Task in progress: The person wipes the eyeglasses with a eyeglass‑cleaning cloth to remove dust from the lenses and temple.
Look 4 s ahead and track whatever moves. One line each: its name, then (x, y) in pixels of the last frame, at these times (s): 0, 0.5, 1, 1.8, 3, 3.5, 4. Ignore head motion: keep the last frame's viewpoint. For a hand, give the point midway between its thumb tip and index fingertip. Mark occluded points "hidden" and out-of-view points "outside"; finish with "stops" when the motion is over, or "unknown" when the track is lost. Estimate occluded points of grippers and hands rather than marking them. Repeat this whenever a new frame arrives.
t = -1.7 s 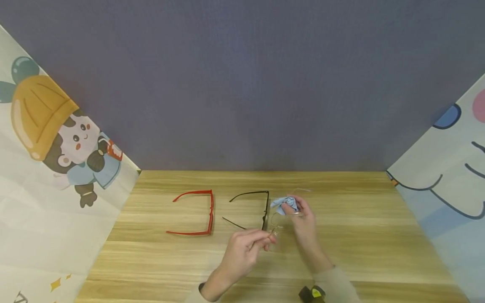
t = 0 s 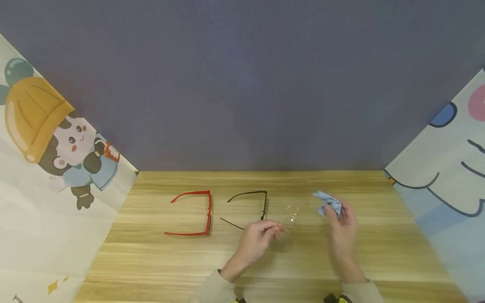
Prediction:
light blue cleaning cloth: (329, 203) (337, 206) (337, 206) (333, 209) (335, 215) (339, 222) (337, 226)
left hand: (285, 231) (289, 234) (291, 237) (291, 238) (285, 239) (258, 235) (227, 226)
right hand: (334, 203) (343, 205) (342, 207) (338, 209) (339, 214) (339, 219) (337, 233)

